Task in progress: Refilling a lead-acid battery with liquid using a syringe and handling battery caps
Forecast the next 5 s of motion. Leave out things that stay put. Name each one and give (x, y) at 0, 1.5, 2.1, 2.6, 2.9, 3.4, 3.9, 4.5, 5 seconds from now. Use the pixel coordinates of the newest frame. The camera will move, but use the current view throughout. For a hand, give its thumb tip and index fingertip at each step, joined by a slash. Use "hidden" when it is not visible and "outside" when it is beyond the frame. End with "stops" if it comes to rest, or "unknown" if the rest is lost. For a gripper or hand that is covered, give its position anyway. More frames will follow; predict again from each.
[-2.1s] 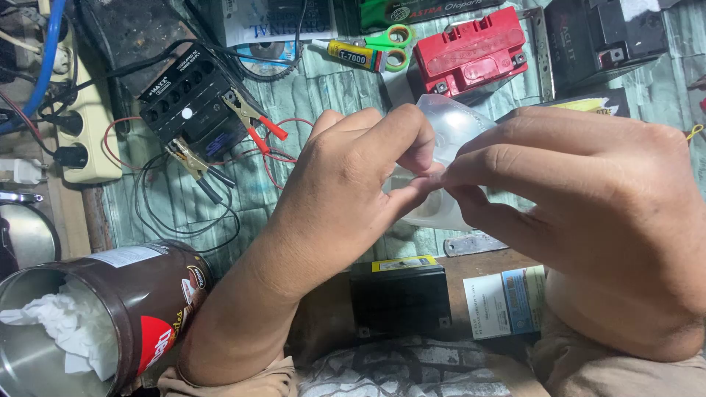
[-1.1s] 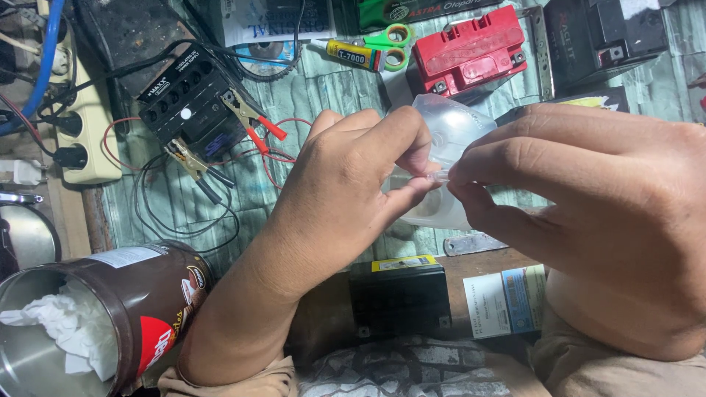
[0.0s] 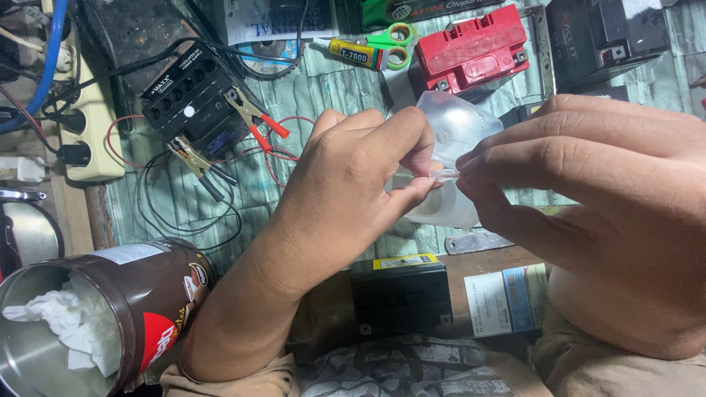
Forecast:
thin syringe with white plunger and teal needle hub: (443, 174) (446, 176) (446, 176) (445, 161) (453, 166) (635, 186) (538, 354) (502, 320) (497, 321)
left hand: (435, 186)/(418, 163) (433, 185)/(418, 165) (435, 184)/(418, 165) (455, 171)/(400, 167) (444, 175)/(398, 167) (391, 278)/(354, 236) (428, 328)/(429, 323) (404, 359)/(426, 273) (385, 341)/(428, 275)
right hand: (456, 173)/(469, 175) (462, 204)/(474, 163) (466, 204)/(476, 141) (458, 194)/(463, 105) (435, 190)/(539, 91) (672, 184)/(642, 160) (489, 331)/(619, 384) (476, 285)/(616, 355) (470, 282)/(598, 348)

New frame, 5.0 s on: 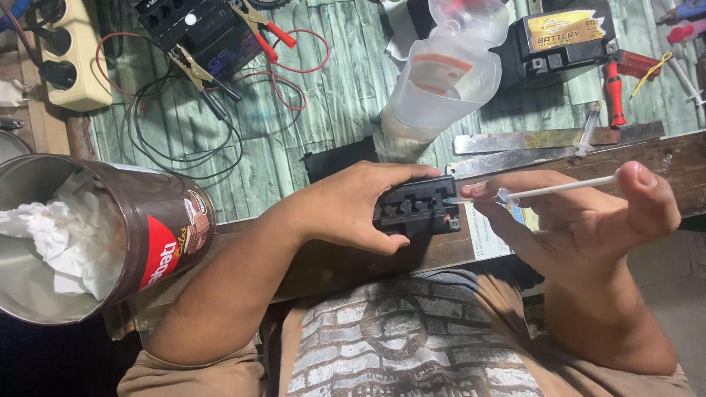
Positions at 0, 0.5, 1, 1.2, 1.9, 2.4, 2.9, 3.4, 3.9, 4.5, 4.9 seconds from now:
thin syringe with white plunger and teal needle hub: (512, 196) (509, 195) (508, 199) (510, 204) (500, 204) (494, 200) stops
left hand: (400, 241)/(440, 175) (400, 242)/(440, 176) (403, 244)/(441, 177) (402, 245)/(441, 178) (408, 254)/(437, 180) (401, 246)/(439, 182) stops
right hand: (480, 177)/(613, 178) (480, 184)/(603, 188) (481, 190)/(594, 209) (477, 208)/(594, 206) (478, 211)/(591, 169) (471, 196)/(508, 175) (467, 197)/(581, 195) (467, 198)/(571, 195) (469, 193)/(574, 191) (466, 203)/(561, 200) (465, 207)/(552, 201)

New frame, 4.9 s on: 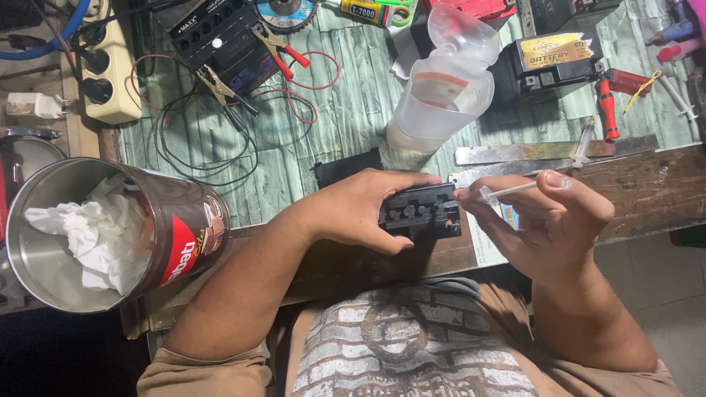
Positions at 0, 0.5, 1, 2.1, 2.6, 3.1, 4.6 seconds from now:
right hand: (466, 206)/(542, 193) (466, 202)/(544, 195) (466, 205)/(542, 191) (468, 216)/(530, 192) (467, 214)/(520, 187) (468, 215)/(512, 189) (473, 209)/(513, 187)

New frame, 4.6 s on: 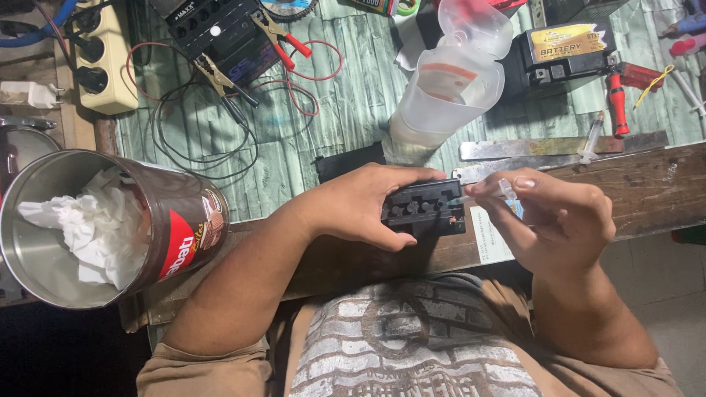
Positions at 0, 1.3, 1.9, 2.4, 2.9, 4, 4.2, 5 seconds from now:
thin syringe with white plunger and teal needle hub: (496, 192) (553, 132) (551, 130) (618, 111) (502, 16) (479, 27) (471, 36) (471, 37)
left hand: (407, 241)/(445, 180) (413, 239)/(401, 186) (413, 239)/(402, 184) (410, 249)/(402, 181) (414, 146)/(399, 126) (473, 43)/outside (472, 54)/outside (458, 62)/(461, 30)
right hand: (479, 206)/(522, 185) (560, 119)/(591, 84) (561, 114)/(595, 80) (653, 107)/(650, 91) (482, 41)/outside (488, 35)/(494, 7) (481, 38)/(480, 21) (483, 24)/(484, 18)

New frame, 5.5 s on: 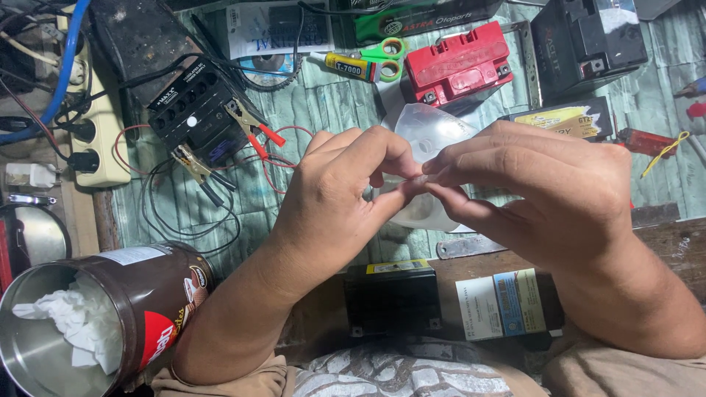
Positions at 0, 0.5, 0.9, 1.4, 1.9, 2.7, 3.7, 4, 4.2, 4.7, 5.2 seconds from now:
left hand: (425, 185)/(404, 172) (426, 185)/(403, 172) (426, 183)/(403, 175) (428, 181)/(401, 179) (431, 182)/(402, 180) (424, 184)/(401, 185) (431, 201)/(420, 194) (419, 198)/(418, 192) (416, 193)/(417, 189) (424, 193)/(420, 190) (425, 194)/(422, 191)
right hand: (422, 184)/(438, 174) (425, 184)/(440, 171) (425, 183)/(441, 169) (429, 186)/(451, 169) (433, 185)/(461, 171) (442, 191)/(467, 173) (437, 194)/(463, 168) (431, 198)/(459, 171) (431, 196)/(463, 172) (436, 192)/(474, 171) (441, 190)/(490, 174)

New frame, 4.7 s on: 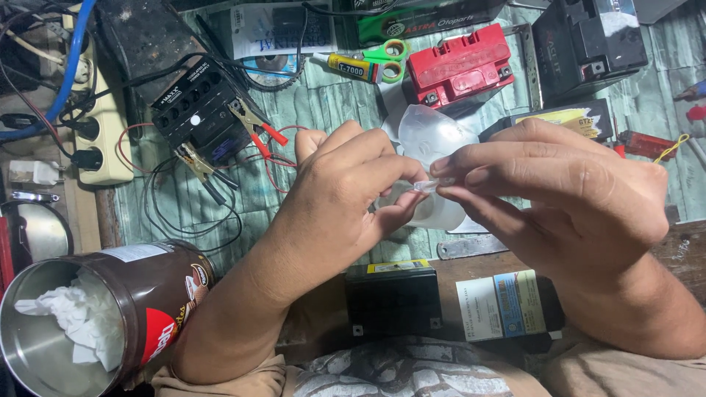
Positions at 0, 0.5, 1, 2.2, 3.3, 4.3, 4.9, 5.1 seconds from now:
thin syringe with white plunger and teal needle hub: (426, 185) (430, 186) (432, 187) (432, 181) (430, 181) (615, 180) (519, 348) (505, 337)
left hand: (426, 192)/(422, 189) (427, 192)/(423, 189) (424, 197)/(423, 191) (434, 194)/(427, 183) (413, 191)/(420, 182) (353, 307)/(351, 262) (380, 354)/(384, 276) (377, 343)/(383, 275)
right hand: (438, 189)/(476, 168) (443, 188)/(492, 171) (450, 185)/(514, 174) (448, 194)/(464, 159) (417, 197)/(441, 145) outside/(671, 167) (503, 326)/outside (498, 320)/(610, 370)

